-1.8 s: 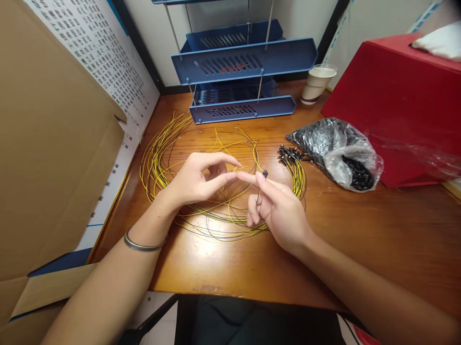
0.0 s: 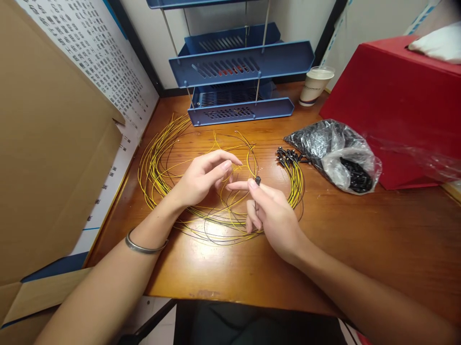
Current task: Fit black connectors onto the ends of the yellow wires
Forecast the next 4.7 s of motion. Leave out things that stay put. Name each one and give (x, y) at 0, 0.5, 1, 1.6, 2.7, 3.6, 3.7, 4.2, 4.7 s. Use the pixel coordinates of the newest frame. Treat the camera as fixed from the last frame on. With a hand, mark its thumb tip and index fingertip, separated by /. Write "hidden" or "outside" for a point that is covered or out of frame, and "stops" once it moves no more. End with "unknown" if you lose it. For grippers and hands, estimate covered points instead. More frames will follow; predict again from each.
yellow and black wire pair: (250, 161) (250, 160) (251, 159) (252, 160) (254, 158) (271, 142) (273, 141) (283, 125) (287, 135)
left hand: (236, 165)/(240, 167) (236, 160)/(242, 163) (239, 162)/(240, 169) (235, 161)/(241, 166) (241, 157)/(232, 173) (224, 173)/(200, 200) (221, 167)/(200, 192) (246, 186)/(243, 198) (237, 187)/(218, 199)
right hand: (246, 178)/(226, 189) (247, 176)/(226, 184) (248, 176)/(227, 183) (247, 176)/(226, 187) (249, 174)/(232, 172) (277, 157)/(254, 178) (285, 148)/(259, 176) (309, 116)/(291, 154) (328, 133)/(325, 146)

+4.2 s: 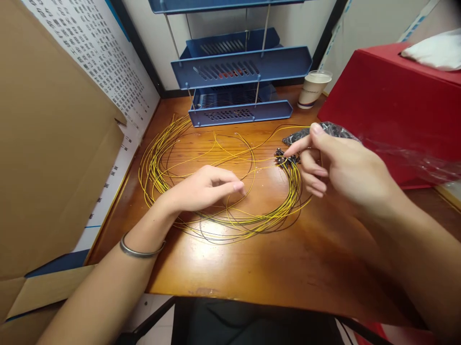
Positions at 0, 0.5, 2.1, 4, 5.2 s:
small black connector: hidden hidden (299, 207) (334, 243) (324, 185)
yellow and black wire pair: (281, 127) (285, 138) (252, 235) (259, 261) (256, 224)
left hand: (245, 186)/(242, 198) (236, 187)/(217, 199) (199, 171)/(192, 139) (187, 137)/(189, 131) (203, 135)/(196, 137)
right hand: (305, 119)/(288, 155) (324, 136)/(321, 149) (302, 208)/(317, 234) (344, 250)/(324, 273) (326, 182)/(318, 207)

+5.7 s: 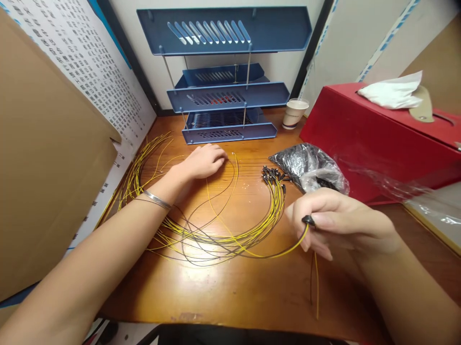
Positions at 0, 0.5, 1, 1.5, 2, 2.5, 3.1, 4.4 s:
small black connector: (308, 220) (311, 215) (293, 169) (279, 177) (261, 188) (258, 191) (258, 197) (254, 198)
yellow and black wire pair: (241, 247) (237, 243) (219, 193) (221, 181) (220, 179) (217, 181) (221, 179) (217, 173)
left hand: (224, 159)/(225, 161) (196, 166)/(197, 163) (172, 165)/(164, 167) (275, 184)/(263, 209) (258, 187)/(254, 205) (257, 187)/(253, 204) (258, 186)/(251, 203) (238, 171)/(237, 200)
right hand: (314, 221)/(305, 244) (315, 214)/(307, 241) (293, 172)/(283, 181) (277, 179)/(276, 188) (260, 188)/(269, 200) (256, 192)/(264, 201) (259, 201)/(262, 212) (252, 199)/(266, 214)

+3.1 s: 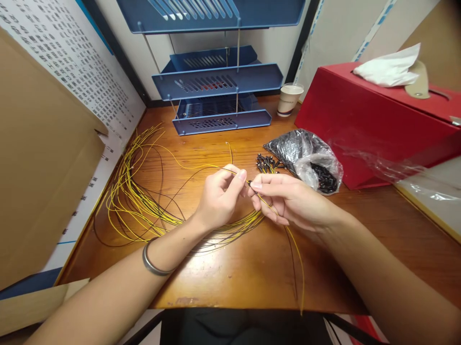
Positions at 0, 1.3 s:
left hand: (250, 171)/(244, 190) (229, 157)/(230, 188)

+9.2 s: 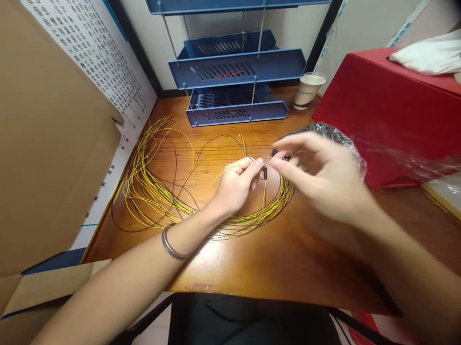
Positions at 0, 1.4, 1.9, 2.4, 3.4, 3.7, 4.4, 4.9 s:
yellow and black wire pair: (223, 172) (228, 172) (229, 173) (230, 171) (231, 172) (232, 171) (233, 179) (233, 180)

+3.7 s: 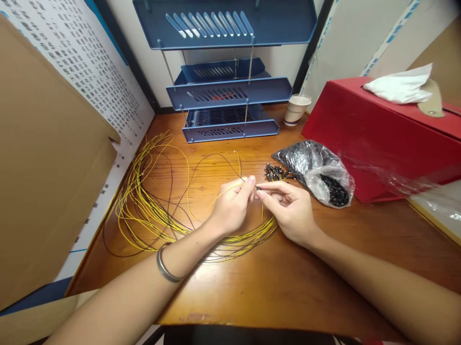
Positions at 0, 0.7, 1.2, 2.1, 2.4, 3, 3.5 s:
yellow and black wire pair: (227, 190) (228, 198) (228, 199) (229, 196) (228, 197) (227, 196) (231, 202)
left hand: (254, 176)/(249, 202) (260, 180)/(252, 204) (260, 177)/(253, 205) (259, 179)/(259, 205) (258, 180)/(254, 207) (258, 180)/(257, 204) (263, 187)/(263, 208)
right hand: (258, 194)/(255, 191) (257, 195)/(257, 191) (256, 193)/(257, 189) (261, 189)/(260, 183) (259, 192)/(251, 187) (258, 192)/(259, 187) (320, 181)/(313, 181)

